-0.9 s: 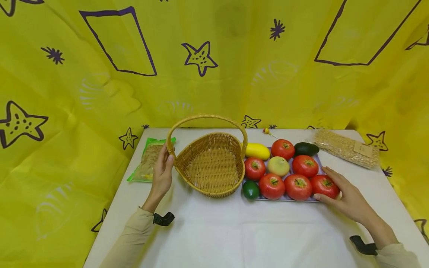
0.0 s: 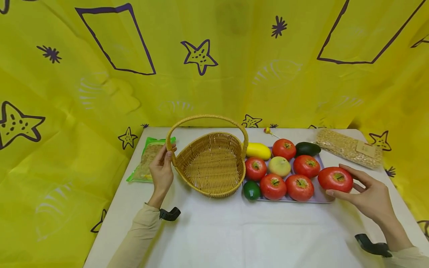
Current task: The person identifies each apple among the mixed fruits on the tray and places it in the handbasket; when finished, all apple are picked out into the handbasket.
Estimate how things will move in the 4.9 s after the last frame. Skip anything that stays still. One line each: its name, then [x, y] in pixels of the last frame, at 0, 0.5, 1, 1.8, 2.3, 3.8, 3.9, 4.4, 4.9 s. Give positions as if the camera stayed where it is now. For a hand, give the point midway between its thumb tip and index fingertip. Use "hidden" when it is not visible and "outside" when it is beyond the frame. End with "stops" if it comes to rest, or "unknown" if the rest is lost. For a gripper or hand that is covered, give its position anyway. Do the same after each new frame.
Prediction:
red apple: [335, 180] [316, 168] [277, 163] [231, 163] [216, 157] [201, 154] stops
right hand: [339, 178] [321, 167] [281, 162] [233, 163] [217, 157] [203, 154] stops

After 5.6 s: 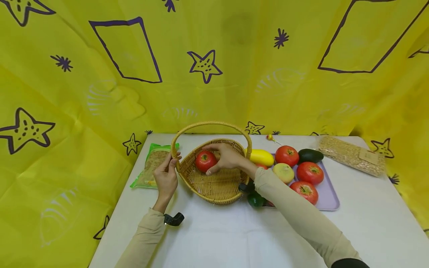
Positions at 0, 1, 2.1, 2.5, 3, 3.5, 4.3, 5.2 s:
red apple: [310, 173] [310, 173] [310, 173] [310, 173] [310, 172] [311, 173] [317, 166] [288, 160]
right hand: [208, 162] [257, 168] [317, 167] [318, 170] [316, 171] [317, 171] [323, 163] [291, 159]

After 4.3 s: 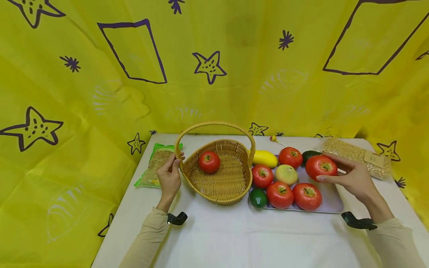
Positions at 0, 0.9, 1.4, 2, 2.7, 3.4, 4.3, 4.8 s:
red apple: [321, 168] [291, 162] [274, 163] [260, 165] [240, 167] [227, 159] [224, 155] [225, 153]
right hand: [327, 165] [294, 160] [278, 161] [264, 164] [243, 165] [227, 158] [224, 152] [226, 151]

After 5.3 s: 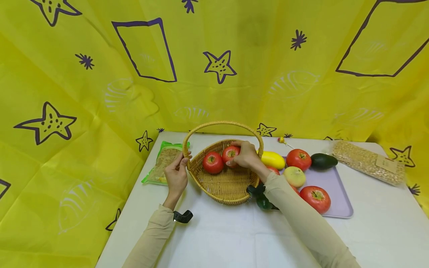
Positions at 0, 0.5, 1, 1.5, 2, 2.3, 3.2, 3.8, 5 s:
right hand: [232, 153] [231, 153] [232, 152] [232, 153] [231, 153] [233, 162] [308, 173] [326, 195] [327, 195]

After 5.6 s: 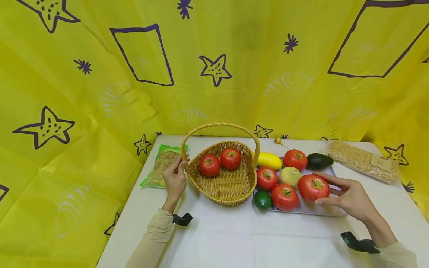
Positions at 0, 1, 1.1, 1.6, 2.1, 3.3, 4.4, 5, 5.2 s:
red apple: [313, 188] [282, 178] [277, 177] [257, 177] [238, 177] [217, 178] [214, 183] stops
right hand: [320, 188] [288, 177] [283, 177] [262, 176] [242, 177] [220, 177] [216, 184] stops

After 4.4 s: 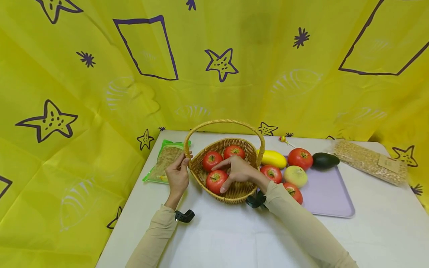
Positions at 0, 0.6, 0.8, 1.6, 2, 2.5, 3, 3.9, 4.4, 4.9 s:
right hand: [219, 182] [220, 184] [220, 183] [220, 181] [221, 181] [223, 180] [226, 182] [267, 170] [303, 152] [307, 156]

